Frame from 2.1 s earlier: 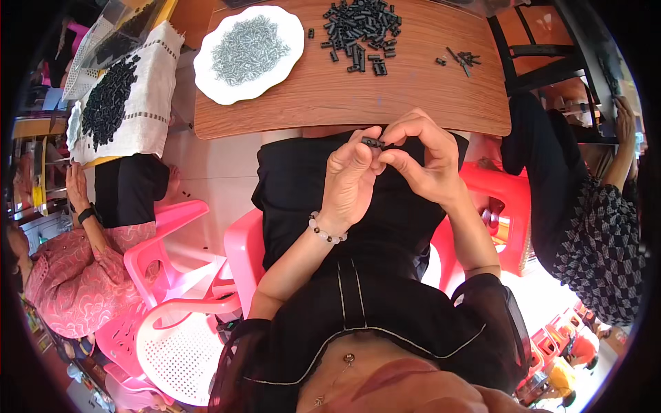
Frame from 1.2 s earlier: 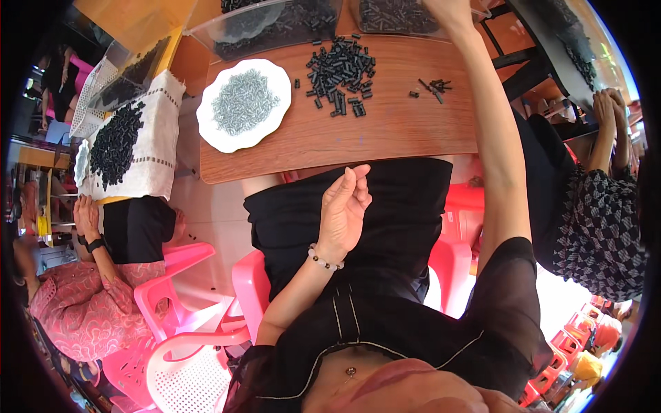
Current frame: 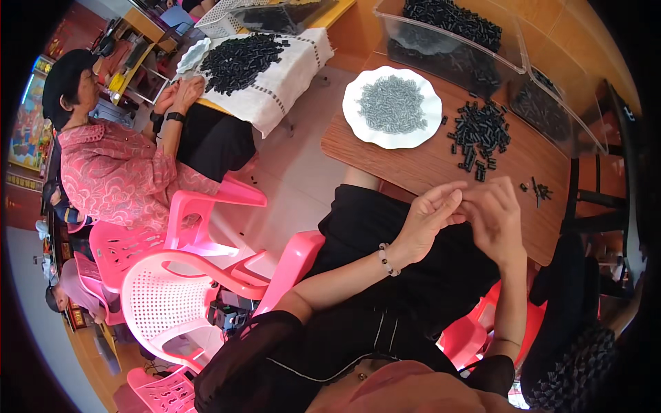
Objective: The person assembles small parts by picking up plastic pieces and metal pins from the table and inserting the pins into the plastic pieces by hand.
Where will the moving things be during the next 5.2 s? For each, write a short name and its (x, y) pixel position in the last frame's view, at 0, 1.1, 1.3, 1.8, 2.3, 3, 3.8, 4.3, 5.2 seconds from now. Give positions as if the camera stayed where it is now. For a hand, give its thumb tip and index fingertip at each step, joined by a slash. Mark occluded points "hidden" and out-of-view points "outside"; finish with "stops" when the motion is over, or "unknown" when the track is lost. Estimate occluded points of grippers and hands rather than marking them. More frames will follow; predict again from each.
black plastic sleeve: hidden (427, 189) (426, 190) (421, 180) (425, 178) (432, 198) (443, 200) (441, 199) (451, 213)
small metal spring pin: hidden hidden hidden (420, 115) (430, 179) hidden hidden hidden hidden
black plastic insert: hidden hidden hidden hidden hidden hidden hidden (504, 128) (455, 223)
left hand: (453, 193)/(464, 187) (416, 180)/(429, 182) (415, 180)/(430, 184) (408, 170)/(425, 174) (409, 170)/(428, 177) (420, 189)/(433, 198) (435, 191)/(446, 201) (433, 191)/(445, 201) (440, 202)/(455, 209)
right hand: (473, 204)/(470, 195) (426, 117)/(427, 116) (422, 115)/(425, 114) (427, 114)/(419, 116) (437, 181)/(436, 174) (434, 209)/(433, 191) (521, 132)/(519, 125) (510, 127)/(510, 125) (450, 238)/(461, 231)

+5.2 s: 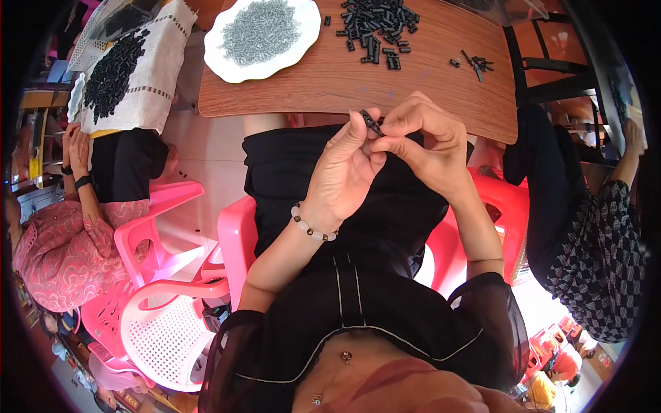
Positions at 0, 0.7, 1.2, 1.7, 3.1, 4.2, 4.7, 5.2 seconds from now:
black plastic sleeve: (368, 119) (371, 122) (368, 131) (377, 144) hidden hidden hidden hidden
black plastic insert: (377, 129) (380, 132) (377, 140) (383, 150) hidden hidden hidden hidden
black plastic sleeve: hidden hidden hidden hidden hidden (388, 14) (353, 47) (310, 95)
left hand: (348, 112)/(372, 113) (356, 121)/(376, 119) (359, 134)/(378, 134) (362, 144)/(379, 142) (369, 107)/(387, 111) (341, 106)/(357, 106) (309, 93)/(323, 88) (293, 99)/(307, 91)
right hand: (379, 149)/(388, 136) (379, 148)/(391, 141) (373, 154)/(385, 136) (378, 162)/(364, 132) outside (397, 19)/(396, 11) (335, 87)/(330, 72) (306, 29)/(301, 24)

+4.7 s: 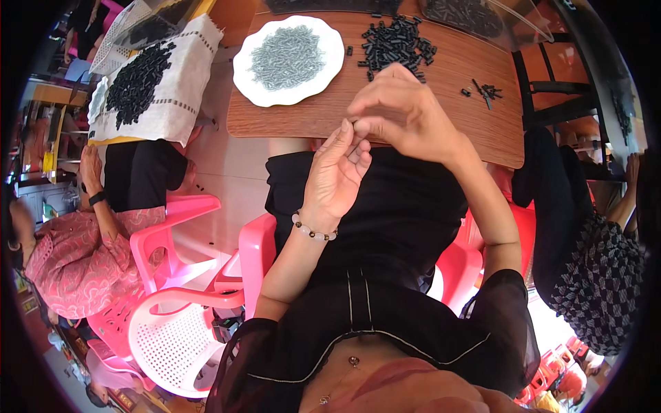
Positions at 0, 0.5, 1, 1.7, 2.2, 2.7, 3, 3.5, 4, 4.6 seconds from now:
black plastic sleeve: (379, 82) (339, 128) (323, 121) (355, 134) (360, 145) (374, 153) (387, 141) (383, 138) (364, 134) (363, 136)
small metal spring pin: hidden hidden (316, 55) (362, 120) hidden hidden hidden hidden hidden hidden
left hand: (339, 127)/(351, 122) (323, 131)/(335, 123) (306, 120)/(324, 116) (348, 133)/(349, 105) (356, 136)/(333, 96) (367, 143)/(382, 116) (373, 137)/(389, 126) (371, 137)/(385, 130) (350, 131)/(367, 130) (350, 132)/(368, 132)
right hand: (365, 125)/(361, 111) (334, 59)/(329, 54) (325, 59)/(324, 57) (377, 114)/(376, 112) (374, 137)/(369, 134) (389, 154)/(387, 145) (398, 146)/(398, 137) (402, 136)/(406, 126) (441, 79)/(437, 74) (441, 55)/(440, 51)

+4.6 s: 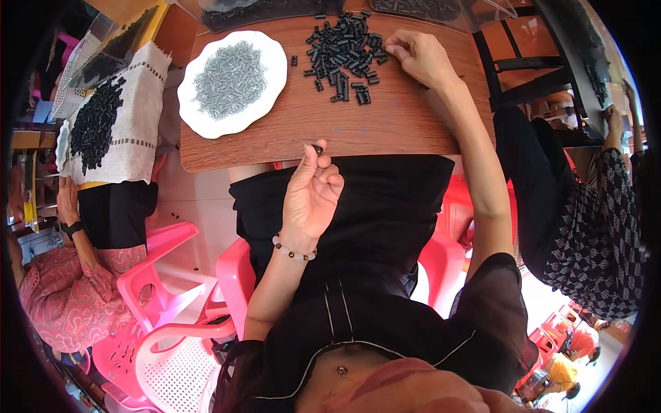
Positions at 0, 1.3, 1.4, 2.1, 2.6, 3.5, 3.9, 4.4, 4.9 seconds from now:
black plastic sleeve: (317, 150) (323, 152) (323, 153) (350, 173) (353, 183) (361, 197) (370, 203) (373, 207) (357, 176)
black plastic insert: hidden (376, 46) (378, 47) (368, 179) (366, 190) (372, 207) (378, 212) (377, 211) (364, 185)
left hand: (302, 148)/(321, 144) (307, 150)/(327, 147) (309, 151)/(329, 147) (335, 174)/(354, 165) (342, 186)/(363, 174) (354, 203)/(376, 194) (356, 209)/(379, 201) (361, 213)/(379, 209) (343, 175)/(360, 176)
right hand: (393, 48)/(392, 44) (383, 50)/(384, 46) (386, 53)/(387, 50) (374, 192)/(372, 176) (373, 205)/(374, 191) (378, 210)/(381, 188) (377, 224)/(364, 195) (373, 217)/(364, 197) (372, 195)/(374, 176)

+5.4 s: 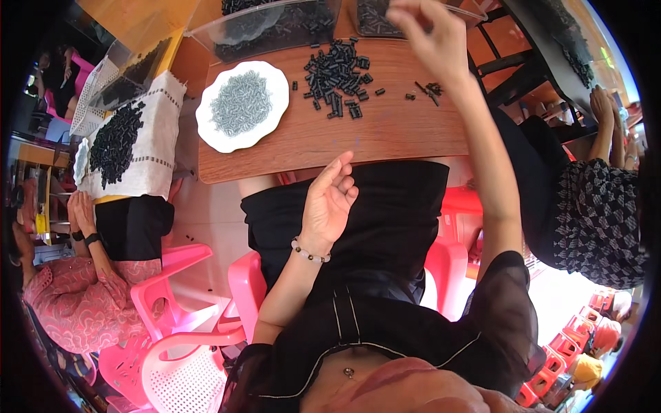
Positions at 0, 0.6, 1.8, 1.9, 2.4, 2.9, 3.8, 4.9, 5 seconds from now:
black plastic sleeve: (379, 92) (379, 92) (328, 158) (324, 164) (324, 161) (324, 162) (317, 161) hidden hidden
left hand: (334, 164)/(347, 155) (328, 165)/(341, 159) (306, 168)/(314, 164) (303, 168)/(314, 160) (302, 165)/(315, 155) (305, 165)/(315, 155) (296, 163)/(306, 153) (242, 93)/(241, 91) (244, 95)/(243, 93)
right hand: (398, 10)/(398, 5) (388, 81)/(386, 73) (320, 166)/(304, 151) (300, 149)/(294, 135) (269, 104)/(270, 100) (266, 100)/(263, 100) (251, 91)/(254, 92) (244, 85)/(250, 84) (245, 84)/(251, 84)

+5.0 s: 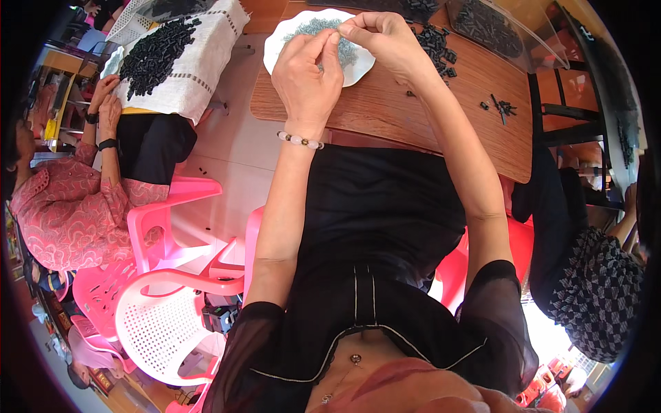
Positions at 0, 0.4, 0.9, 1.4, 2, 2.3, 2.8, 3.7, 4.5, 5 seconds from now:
black plastic sleeve: hidden hidden hidden hidden (391, 99) (402, 123) (404, 131) (401, 143) stops
small metal spring pin: (337, 30) (341, 33) (334, 36) (332, 41) (402, 77) (417, 118) (418, 136) hidden hidden hidden
left hand: (337, 39)/(335, 36) (341, 42)/(338, 35) (326, 40)/(332, 42) (328, 41)/(333, 43) (379, 92)/(397, 92) (391, 115)/(405, 111) (396, 128)/(411, 126) (391, 138)/(399, 140) stops
right hand: (339, 28)/(341, 31) (341, 27)/(339, 35) (341, 33)/(341, 34) (336, 38)/(337, 34) (410, 76)/(407, 71) (425, 118)/(422, 111) (423, 143)/(425, 135) (413, 151)/(417, 138) (452, 78)/(450, 71) (445, 73)/(448, 64)

